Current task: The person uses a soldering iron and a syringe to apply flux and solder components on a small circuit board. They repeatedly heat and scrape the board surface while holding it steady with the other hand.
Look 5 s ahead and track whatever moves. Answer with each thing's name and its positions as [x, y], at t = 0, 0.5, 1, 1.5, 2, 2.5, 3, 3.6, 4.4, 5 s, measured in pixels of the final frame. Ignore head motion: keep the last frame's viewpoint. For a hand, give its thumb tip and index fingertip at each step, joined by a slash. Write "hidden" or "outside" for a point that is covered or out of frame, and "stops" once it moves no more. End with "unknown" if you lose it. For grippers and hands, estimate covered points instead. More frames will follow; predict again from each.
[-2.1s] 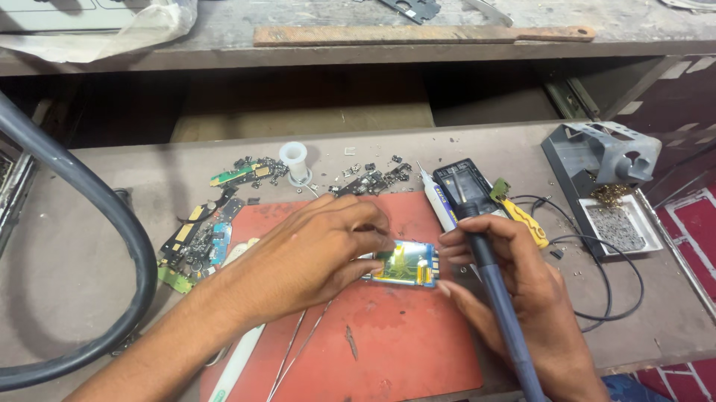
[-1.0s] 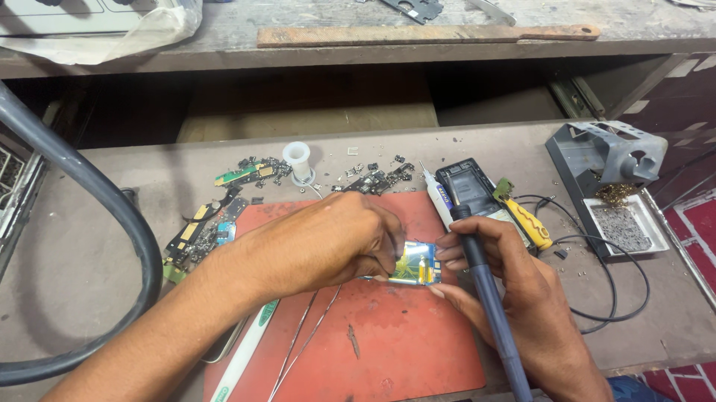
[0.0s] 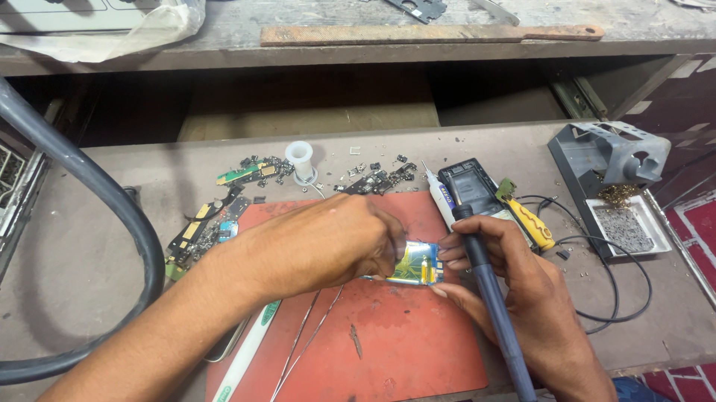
blue-grey soldering iron: [490, 290] [429, 286] [383, 273] [364, 233] [373, 235] [386, 239] [372, 243] [336, 268] [284, 312] [233, 288]
blue phone circuit board with screen and yellow tape: [408, 264] [336, 257] [280, 241] [268, 201] [285, 207] [303, 213] [288, 214] [234, 230] [170, 259] [131, 239]
left hand: [369, 269]/[381, 270] [301, 247]/[313, 247] [240, 223]/[272, 157] [232, 183]/[256, 112] [261, 184]/[264, 127] [285, 189]/[279, 133] [269, 189]/[266, 134] [202, 203]/[200, 184] [105, 258]/[127, 206] [58, 255]/[79, 186]
right hand: [444, 288]/[464, 229] [379, 284]/[403, 215] [333, 276]/[360, 200] [316, 239]/[338, 165] [324, 238]/[346, 164] [338, 242]/[356, 170] [330, 249]/[347, 177] [288, 277]/[301, 180] [229, 317]/[250, 199] [184, 295]/[202, 176]

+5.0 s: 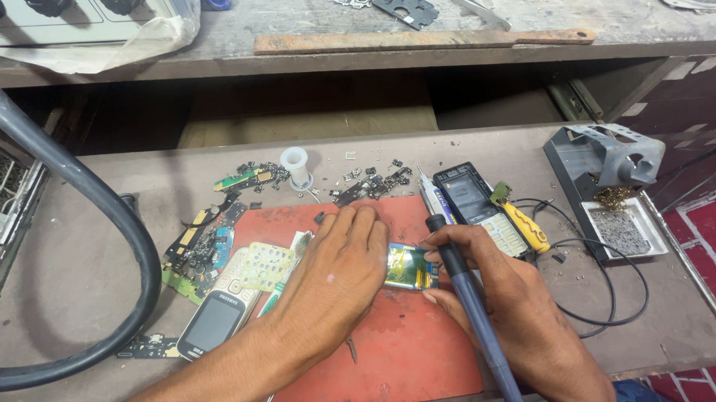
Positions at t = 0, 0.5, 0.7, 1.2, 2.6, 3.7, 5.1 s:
blue-grey soldering iron: [467, 290] [442, 282] [438, 289] [409, 310] [407, 301] [399, 322] [409, 326]
blue phone circuit board with screen and yellow tape: [401, 267] [380, 261] [377, 267] [358, 280] [364, 270] [352, 286] [361, 290]
left hand: [354, 276]/[372, 240] [361, 239]/[362, 232] [359, 255]/[360, 247] [338, 267]/[336, 256] [341, 258]/[345, 258] [327, 295]/[326, 275] [338, 282]/[335, 276]
right hand: [431, 295]/[437, 233] [406, 290]/[415, 232] [402, 296]/[413, 237] [372, 307]/[385, 247] [370, 299]/[391, 239] [358, 318]/[377, 249] [365, 321]/[390, 251]

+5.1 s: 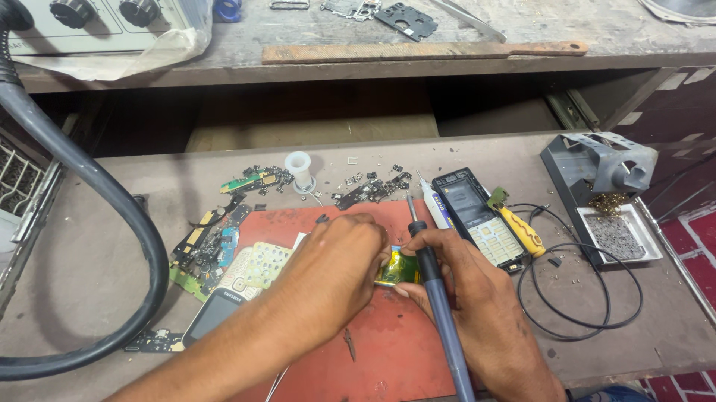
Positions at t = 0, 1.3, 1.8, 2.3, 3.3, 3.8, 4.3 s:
blue-grey soldering iron: [436, 295] [428, 299] [431, 293] [435, 298] [417, 283] [420, 274] [424, 274]
blue phone circuit board with screen and yellow tape: [396, 267] [389, 270] [394, 264] [386, 266] [376, 254] [383, 244] [380, 245]
left hand: [376, 260]/[374, 255] [360, 277]/[357, 268] [379, 260]/[368, 259] [361, 265]/[358, 250] [362, 264]/[356, 266] [370, 251]/[366, 254] [361, 246]/[364, 236]
right hand: [399, 291]/[419, 235] [393, 295]/[407, 237] [396, 287]/[413, 236] [398, 291]/[416, 237] [381, 280]/[401, 228] [386, 270]/[406, 218] [392, 268]/[409, 220]

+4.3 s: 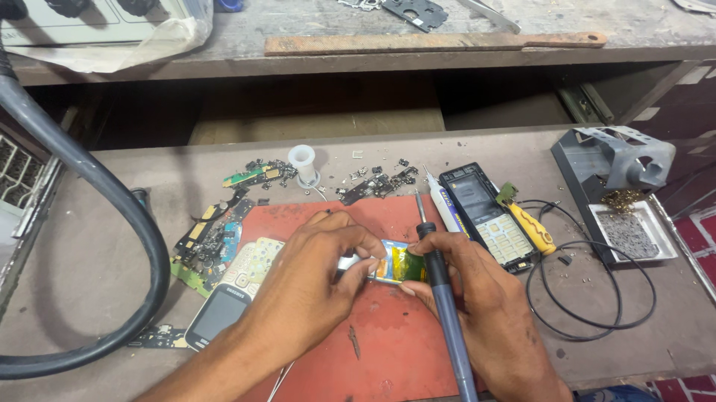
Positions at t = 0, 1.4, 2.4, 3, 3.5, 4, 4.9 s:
blue-grey soldering iron: [444, 298] [455, 321] [467, 316] [476, 342] [480, 368] [475, 375] outside
blue phone circuit board with screen and yellow tape: [395, 264] [404, 288] [417, 286] [411, 309] [406, 323] [396, 324] [381, 357]
left hand: [373, 266]/[376, 254] [382, 296]/[390, 279] [394, 277]/[399, 267] [392, 308]/[415, 286] [364, 311]/[401, 301] [390, 292]/[397, 279] [333, 354]/[366, 338]
right hand: [407, 290]/[427, 236] [408, 311]/[437, 250] [421, 310]/[450, 248] [423, 329]/[457, 265] [421, 352]/[456, 280] [416, 359]/[448, 284] [388, 389]/[434, 310]

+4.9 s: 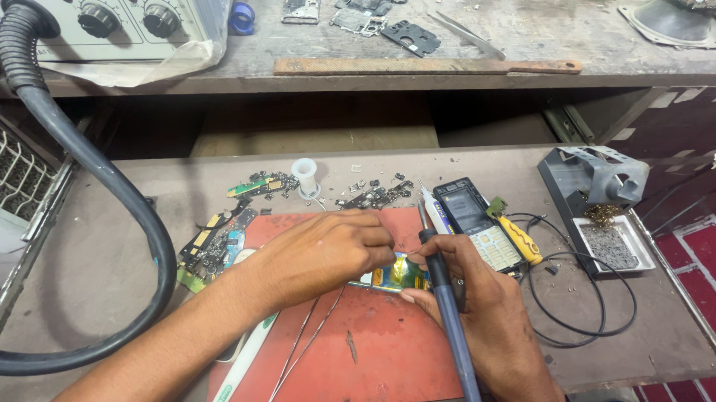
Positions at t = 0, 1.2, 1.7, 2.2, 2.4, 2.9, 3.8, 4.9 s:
blue-grey soldering iron: [446, 301] [450, 288] [455, 283] [459, 293] [456, 296] [442, 297] [421, 300] [440, 306]
blue phone circuit board with screen and yellow tape: [397, 274] [405, 266] [410, 262] [415, 271] [414, 273] [403, 268] [385, 271] [392, 271]
left hand: [367, 271]/[387, 262] [372, 268]/[399, 250] [387, 260]/[399, 249] [396, 264]/[419, 258] [406, 269]/[408, 259] [387, 268]/[388, 258] [371, 269]/[366, 256] [346, 287]/[368, 260]
right hand: [402, 293]/[431, 245] [410, 282]/[436, 235] [416, 279]/[440, 230] [417, 285]/[442, 237] [410, 286]/[439, 238] [406, 284]/[434, 242] [395, 278]/[416, 242] [416, 284]/[429, 251]

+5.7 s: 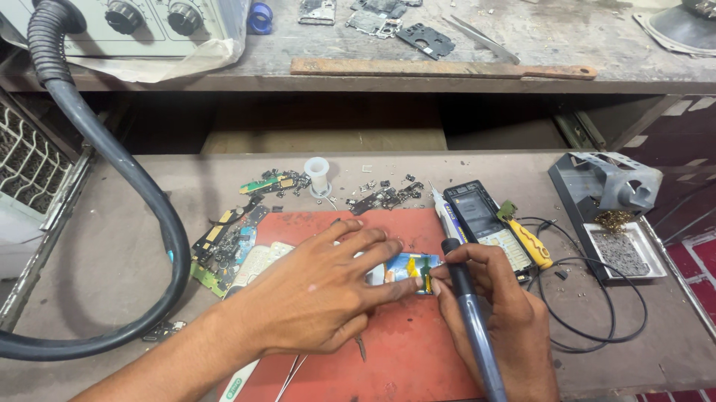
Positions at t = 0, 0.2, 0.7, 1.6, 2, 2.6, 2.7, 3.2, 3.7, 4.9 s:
blue-grey soldering iron: [470, 310] [472, 312] [533, 293] [527, 279] [535, 274] [542, 275] [542, 272] [527, 257] [476, 244] [547, 217]
flux syringe: [453, 226] [453, 226] [453, 226] [453, 226] [421, 234] [421, 228] [419, 225] [447, 271] [442, 255] [463, 246]
blue phone circuit board with screen and yellow tape: [404, 269] [398, 270] [382, 269] [356, 254] stops
left hand: [360, 315]/[409, 278] [357, 314]/[410, 279] [361, 299]/[378, 226] [386, 275]/[400, 250] [414, 298]/[430, 283] [428, 290]/[430, 283] [424, 283]/[432, 275] [420, 280]/[424, 271] [427, 278]/[426, 258] [423, 265]/[428, 235]
right hand: [439, 288]/[457, 257] [439, 285]/[458, 256] [495, 265]/[494, 244] [498, 254]/[493, 227] [562, 267]/[507, 235] [556, 264]/[526, 242] [558, 263]/[529, 237] [539, 258]/[521, 222] [536, 277]/[474, 195] [611, 234]/[549, 187]

